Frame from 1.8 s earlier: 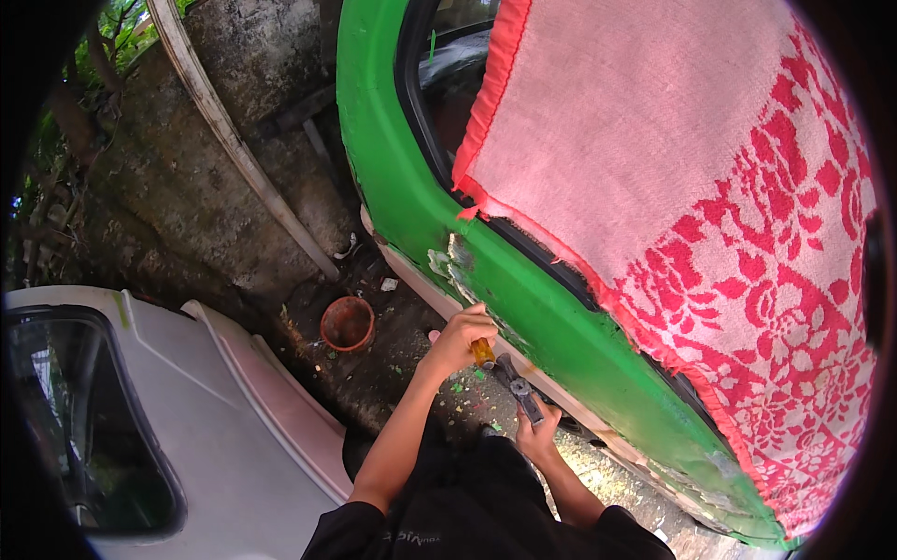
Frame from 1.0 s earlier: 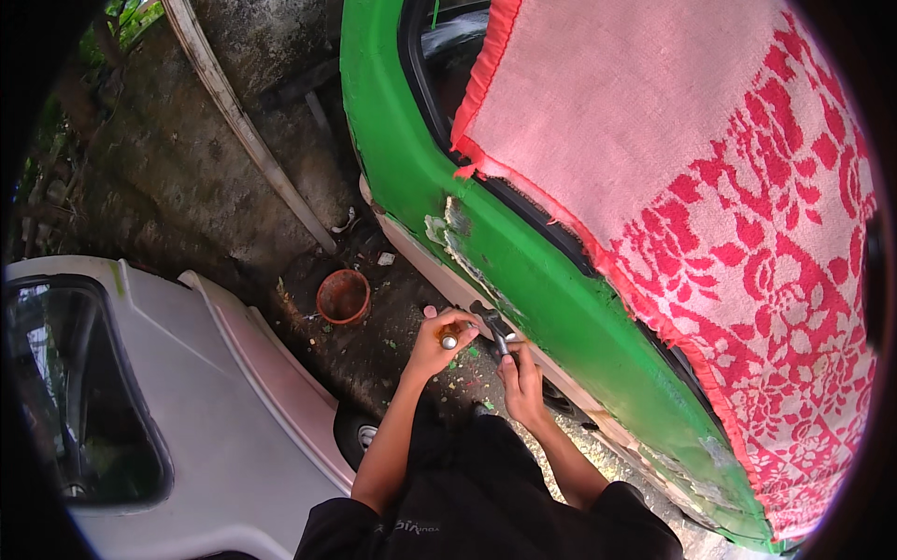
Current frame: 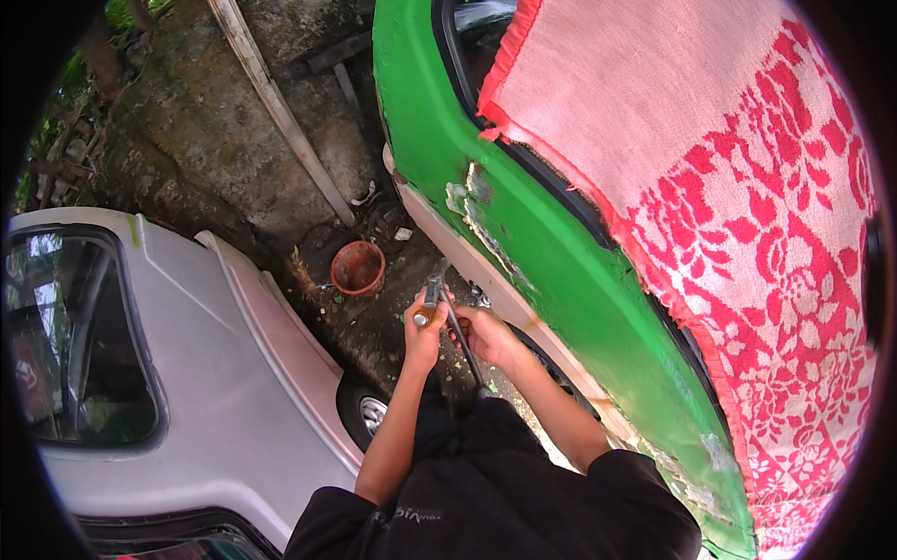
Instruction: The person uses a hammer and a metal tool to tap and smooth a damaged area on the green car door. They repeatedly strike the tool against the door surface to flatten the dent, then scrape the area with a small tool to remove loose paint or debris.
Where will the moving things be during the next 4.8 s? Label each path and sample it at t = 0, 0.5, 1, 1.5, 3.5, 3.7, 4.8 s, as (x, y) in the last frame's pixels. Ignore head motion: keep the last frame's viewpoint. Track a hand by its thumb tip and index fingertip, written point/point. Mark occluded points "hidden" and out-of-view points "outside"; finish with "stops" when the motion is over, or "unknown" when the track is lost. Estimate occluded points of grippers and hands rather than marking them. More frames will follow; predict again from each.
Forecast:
metal claw hammer: (457, 329) (443, 331) (404, 331) (424, 340) (477, 319) (487, 311) (468, 322)
yellow-handled screwdriver: (426, 314) (436, 310) (453, 278) (488, 288) (487, 273) (487, 269) (489, 278)
left hand: (447, 303)/(450, 299) (442, 317)/(439, 310) (374, 314)/(383, 307) (431, 302)/(426, 290) (487, 274)/(496, 289) (486, 265)/(494, 285) (486, 278)/(494, 287)
right hand: (453, 305)/(444, 316) (438, 291)/(429, 299) (451, 284)/(443, 291) (491, 306)/(488, 288) (495, 296)/(502, 286) stops

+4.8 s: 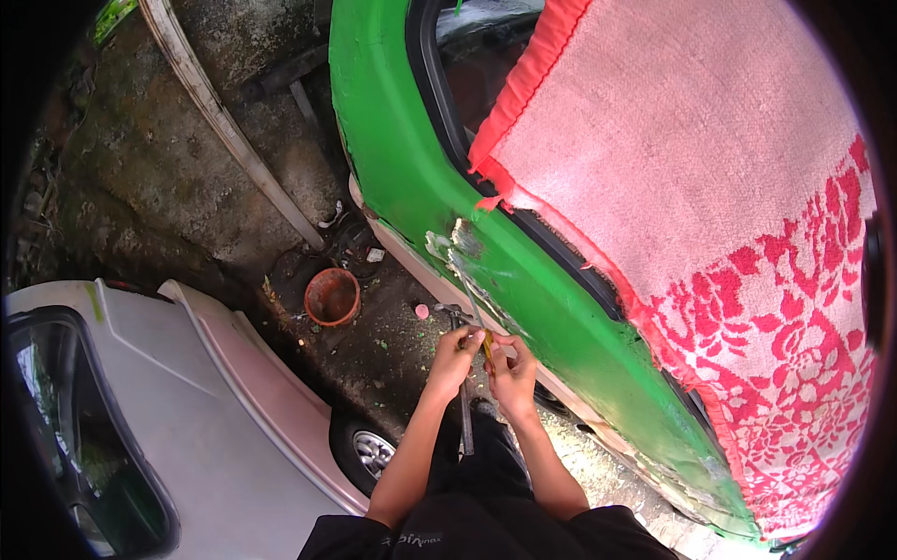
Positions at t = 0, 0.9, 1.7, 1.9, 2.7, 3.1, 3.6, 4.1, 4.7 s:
metal claw hammer: (462, 375) (459, 378) (454, 367) (460, 374) (446, 366) (450, 364) (454, 375) (448, 365) (426, 369)

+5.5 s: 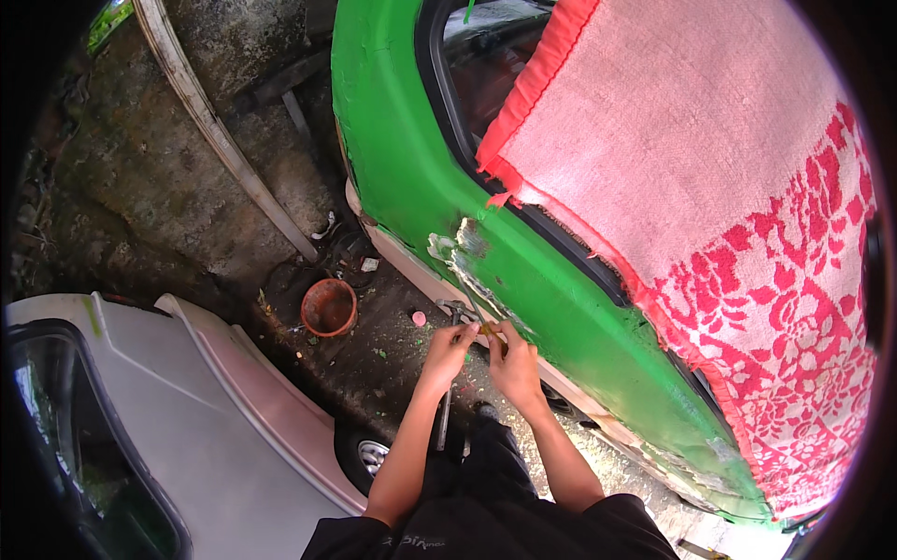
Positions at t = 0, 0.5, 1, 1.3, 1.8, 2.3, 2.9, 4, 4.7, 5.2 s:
metal claw hammer: (448, 372) (427, 388) (434, 393) (434, 391) (435, 395) (446, 390) (485, 395) (482, 382) (484, 384) (477, 380)
yellow-handled screwdriver: (485, 325) (489, 315) (489, 320) (491, 323) (495, 327) (489, 334) (502, 357) (495, 347) (502, 357) (494, 347)
left hand: (476, 321)/(483, 330) (446, 342)/(459, 345) (452, 348)/(465, 353) (454, 350)/(467, 353) (455, 352)/(470, 355) (467, 346)/(479, 353) (504, 349)/(507, 362) (501, 338)/(500, 351) (508, 352)/(504, 358) (497, 343)/(498, 351)
right hand: (495, 335)/(494, 327) (495, 332)/(493, 321) (500, 334)/(497, 323) (501, 340)/(500, 329) (503, 343)/(504, 331) (500, 351)/(502, 339) (514, 371)/(502, 368) (510, 360)/(496, 363) (512, 376)/(499, 382) (503, 363)/(491, 371)

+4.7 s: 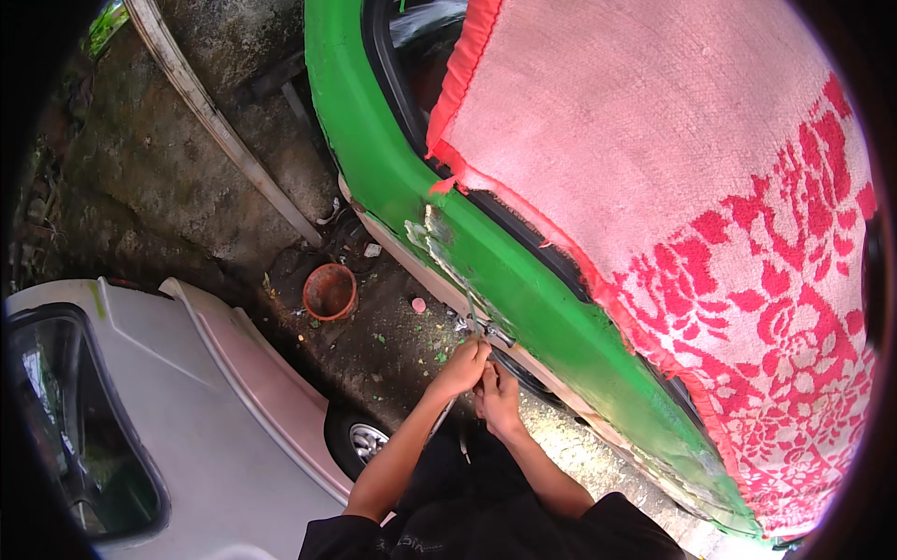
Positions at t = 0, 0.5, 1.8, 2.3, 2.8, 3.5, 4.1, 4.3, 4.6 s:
metal claw hammer: (462, 375) (457, 371) (472, 362) (470, 364) (472, 358) (469, 358) (457, 346) (465, 356) (460, 349)
yellow-handled screwdriver: (481, 349) (474, 339) (484, 352) (483, 349) (486, 343) (480, 339) (468, 331) (478, 336) (472, 329)
left hand: (488, 344)/(486, 350) (479, 334)/(480, 343) (488, 342)/(486, 345) (487, 343)/(484, 351) (490, 335)/(488, 340) (490, 343)/(483, 344) (478, 332)/(473, 336) stops

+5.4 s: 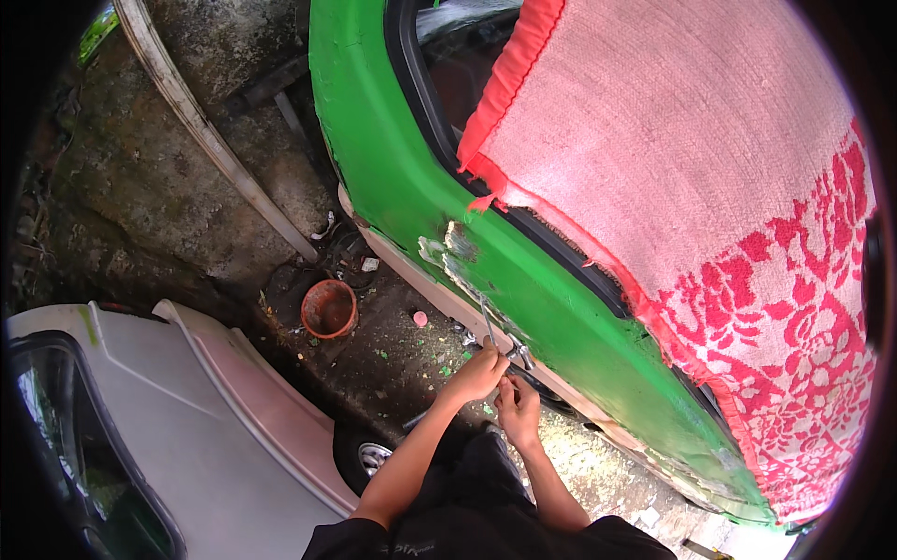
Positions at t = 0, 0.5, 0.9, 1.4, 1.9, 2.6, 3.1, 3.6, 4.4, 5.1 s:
metal claw hammer: (475, 378) (472, 374) (474, 369) (468, 366) (463, 352) (459, 354) (460, 346) (468, 361) (469, 366) (471, 369)
yellow-handled screwdriver: (496, 353) (494, 352) (490, 346) (482, 344) (476, 334) (474, 330) (474, 328) (482, 340) (486, 347) (489, 345)
left hand: (501, 355)/(491, 355) (500, 355)/(489, 356) (494, 341)/(485, 344) (489, 341)/(485, 334) (484, 334)/(481, 339) (484, 335)/(482, 337) (483, 331)/(482, 332) (487, 340)/(486, 339) (489, 339)/(487, 338) (495, 341)/(487, 341)
right hand: (499, 378)/(493, 383) (494, 381)/(490, 384) (492, 370)/(487, 377) (490, 370)/(483, 377) (484, 365)/(481, 366) (486, 365)/(480, 369) (485, 362)/(482, 363) (488, 367)/(486, 363) (491, 373)/(487, 374) (494, 373)/(490, 378)

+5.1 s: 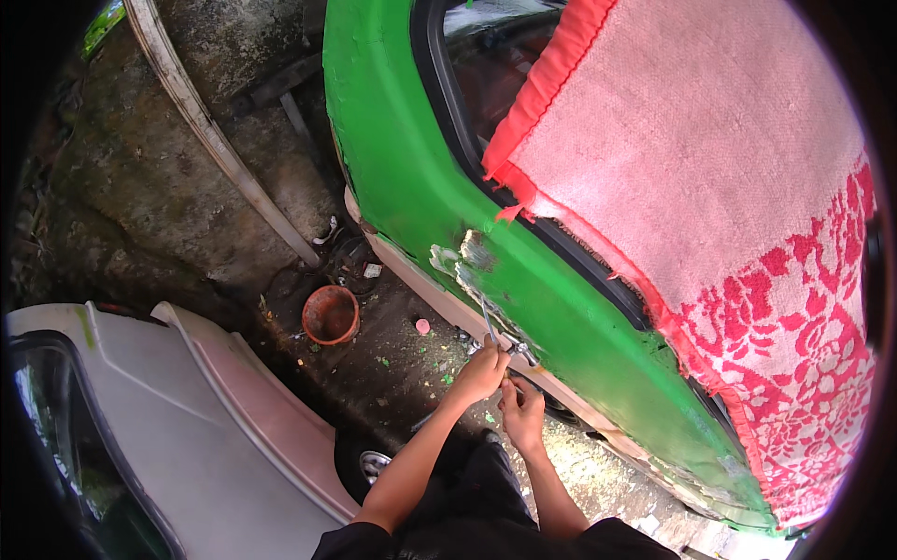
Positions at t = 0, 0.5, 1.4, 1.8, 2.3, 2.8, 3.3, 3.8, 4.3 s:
metal claw hammer: (479, 378) (481, 376) (473, 358) (467, 366) (477, 372) (474, 367) (477, 384) (463, 374) (472, 382)
yellow-handled screwdriver: (499, 354) (500, 353) (486, 337) (483, 343) (495, 351) (489, 342) (499, 357) (484, 343) (497, 351)
left hand: (505, 350)/(496, 350) (504, 348)/(499, 355) (497, 336)/(495, 339) (492, 334)/(489, 334) (500, 347)/(492, 342) (502, 352)/(493, 346) (507, 354)/(493, 347) (491, 346)/(486, 340) (498, 350)/(496, 359)
right hand: (504, 383)/(499, 387) (506, 377)/(497, 383) (496, 370)/(488, 375) (491, 369)/(484, 374) (505, 381)/(505, 379) (504, 371)/(501, 376) (506, 372)/(506, 378) (496, 369)/(498, 377) (504, 373)/(506, 380)

